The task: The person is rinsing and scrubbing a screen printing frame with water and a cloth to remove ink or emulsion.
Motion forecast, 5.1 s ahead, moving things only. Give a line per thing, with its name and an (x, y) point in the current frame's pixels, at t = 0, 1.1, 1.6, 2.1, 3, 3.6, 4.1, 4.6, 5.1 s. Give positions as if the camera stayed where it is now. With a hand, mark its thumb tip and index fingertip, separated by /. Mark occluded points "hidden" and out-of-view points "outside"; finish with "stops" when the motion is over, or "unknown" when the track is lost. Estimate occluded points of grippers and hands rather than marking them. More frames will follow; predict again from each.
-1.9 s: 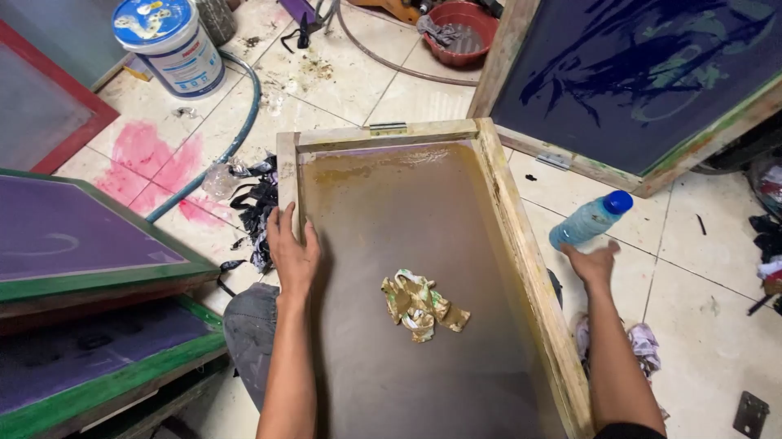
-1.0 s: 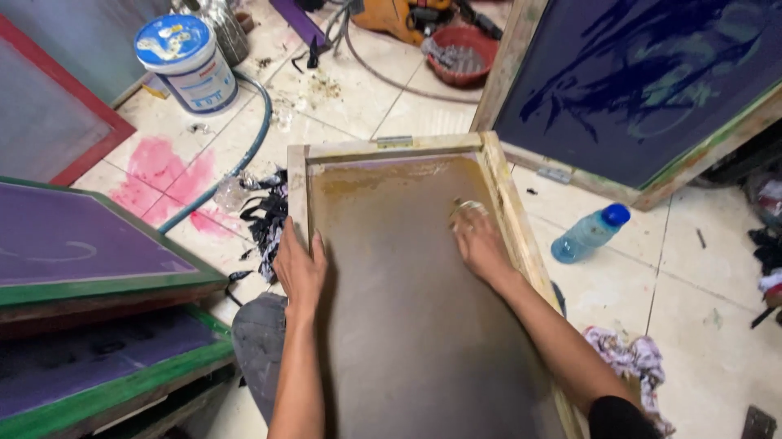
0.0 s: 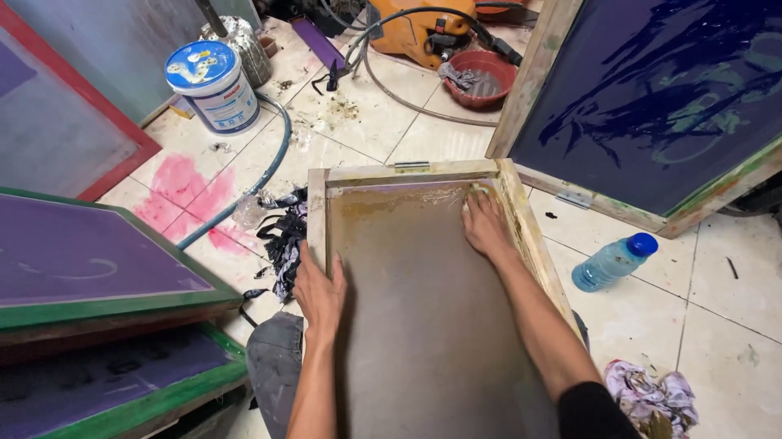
crumpled stained cleaning rag: (478, 196) (446, 197) (464, 197) (484, 195) (415, 208) (390, 200) (395, 201) (353, 209) (349, 246)
left hand: (335, 258)/(302, 242) (319, 255)/(307, 257) (321, 257)/(309, 254) (316, 257)/(306, 257) stops
right hand: (464, 210)/(467, 195) (438, 207)/(432, 194) (455, 202)/(455, 192) (473, 204)/(485, 189) (410, 228)/(403, 216) (380, 216)/(375, 206) (389, 211)/(384, 206) (355, 221)/(344, 217) (354, 257)/(340, 257)

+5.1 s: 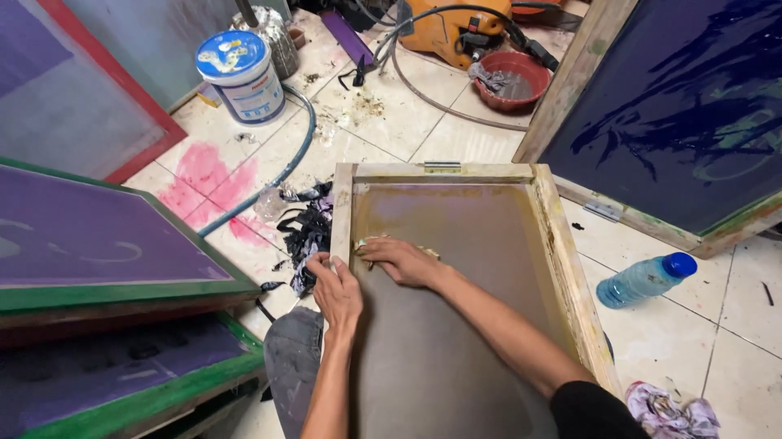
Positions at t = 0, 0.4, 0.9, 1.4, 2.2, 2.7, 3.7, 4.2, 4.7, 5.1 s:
crumpled stained cleaning rag: (371, 249) (364, 216) (421, 224) (418, 246) (371, 344) (370, 292) (405, 210) (454, 241) (444, 229) (406, 219)
wooden screen printing frame with gray mesh: (467, 332) (467, 328) (468, 330) (469, 330) (461, 317) (469, 324) (467, 330) (465, 321) stops
left hand: (335, 261)/(327, 258) (333, 262)/(325, 259) (335, 262)/(325, 259) (334, 261)/(323, 256) (309, 260)/(320, 254) (308, 258)/(322, 255) (318, 258)/(321, 257) (323, 253)/(324, 255) (312, 254)/(318, 252) (308, 255)/(320, 252)
right hand: (376, 260)/(362, 260) (362, 234)/(348, 220) (420, 237)/(409, 226) (415, 274)/(401, 263) (389, 378)/(363, 364) (360, 321)/(354, 290) (383, 237)/(387, 219) (451, 238)/(441, 240) (417, 265)/(414, 251) (402, 238)/(395, 222)

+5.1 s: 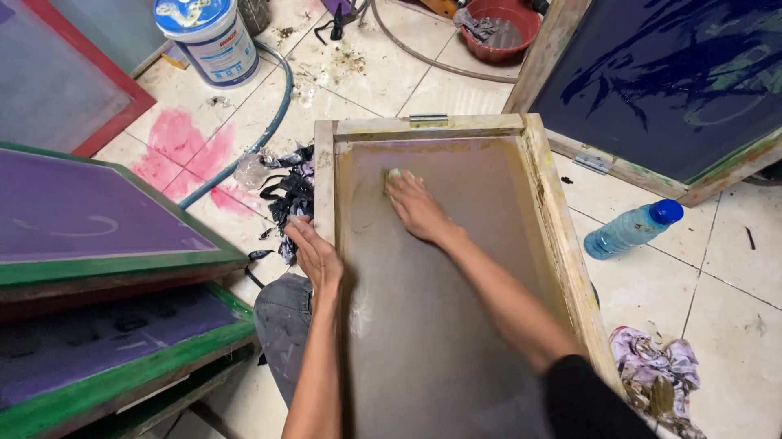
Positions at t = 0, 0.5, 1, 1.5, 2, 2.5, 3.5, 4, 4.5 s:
crumpled stained cleaning rag: (396, 182) (383, 347) (379, 323) (497, 274) (480, 301) (410, 324) (371, 379) (360, 399) (364, 232)
left hand: (295, 222)/(308, 218) (291, 227)/(307, 220) (292, 222)/(308, 221) (292, 225)/(306, 222) (293, 222)/(307, 220) (292, 222)/(308, 219) (284, 225)/(303, 219) (282, 230)/(302, 221) (277, 226)/(300, 220)
right hand: (392, 201)/(385, 185) (412, 365)/(385, 360) (394, 350)/(373, 341) (504, 276)/(506, 239) (487, 300)/(489, 293) (415, 351)/(407, 321) (390, 407)/(369, 392) (367, 410)/(352, 408) (370, 249)/(370, 238)

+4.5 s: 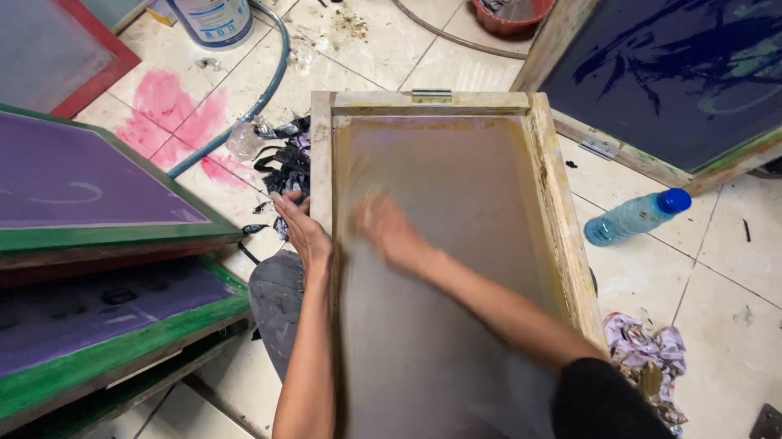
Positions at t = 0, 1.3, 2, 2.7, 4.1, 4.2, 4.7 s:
crumpled stained cleaning rag: (368, 207) (363, 226) (365, 233) (370, 274) (358, 185) (360, 148) (370, 160)
right hand: (373, 224)/(374, 213) (350, 255)/(343, 232) (351, 252)/(347, 233) (352, 299)/(348, 284) (349, 201)/(341, 185) (349, 165)/(341, 148) (364, 174)/(358, 165)

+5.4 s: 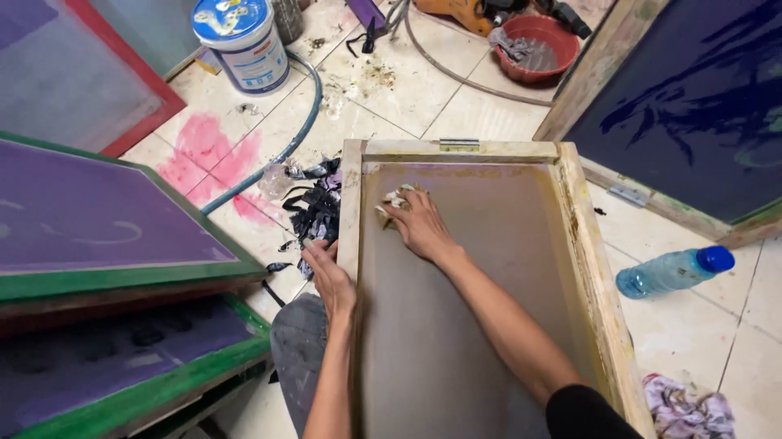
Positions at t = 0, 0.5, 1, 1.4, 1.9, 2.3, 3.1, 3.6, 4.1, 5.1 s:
crumpled stained cleaning rag: (396, 204) (418, 185) (476, 213) outside (379, 344) (544, 329) (539, 226) (558, 279) (523, 288) outside
wooden screen printing frame with gray mesh: (478, 304) (481, 321) (475, 308) (478, 311) (469, 303) (464, 304) (466, 317) (471, 311) (462, 305) (468, 310)
left hand: (308, 246)/(329, 243) (313, 246)/(328, 245) (303, 240)/(324, 237) (287, 247)/(328, 241) (296, 234)/(325, 233) (322, 228)/(322, 230) (329, 232)/(324, 233) (386, 253)/(384, 229) (412, 277)/(419, 257) (404, 274)/(411, 253)
right hand: (394, 218)/(387, 212) (410, 184)/(410, 178) (465, 216)/(467, 210) outside (377, 416)/(363, 416) (550, 356)/(545, 340) (519, 236)/(521, 219) (553, 302)/(542, 280) (528, 309)/(531, 273) outside

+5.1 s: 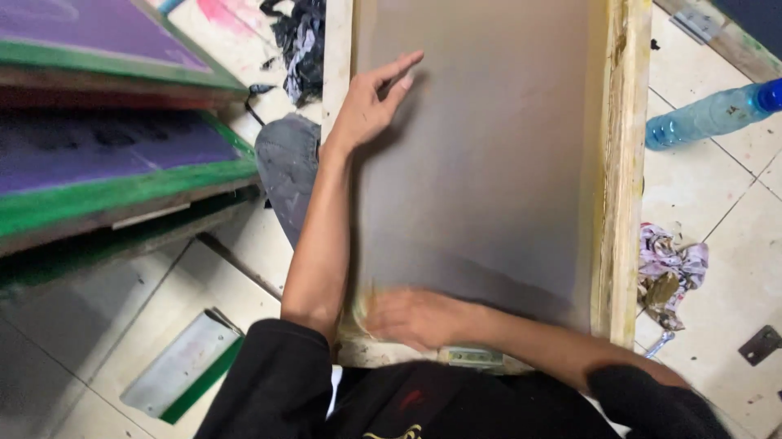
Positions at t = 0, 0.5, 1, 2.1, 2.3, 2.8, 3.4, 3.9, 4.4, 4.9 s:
crumpled stained cleaning rag: (368, 310) (387, 307) (502, 297) (564, 289) (569, 250) (452, 149) (427, 200) (447, 165) (492, 118) (545, 36)
wooden screen printing frame with gray mesh: (480, 128) (487, 121) (474, 122) (472, 135) (470, 129) (483, 147) (489, 131) (489, 146) (485, 159) (491, 157)
left hand: (410, 80)/(421, 54) (419, 82)/(426, 59) (423, 88)/(430, 63) (428, 95)/(432, 68) (420, 98)/(428, 70) (422, 92)/(428, 68) (411, 74)/(422, 46) (417, 81)/(430, 59) (419, 84)/(430, 61) (409, 71)/(406, 40)
right hand: (389, 339)/(368, 334) (411, 337)/(385, 335) (518, 325)/(497, 312) (540, 297)/(574, 274) (536, 259)/(576, 234) (436, 182)/(425, 169) (440, 225)/(415, 217) (445, 194)/(429, 177) (475, 143)/(471, 114) (527, 39)/(530, 26)

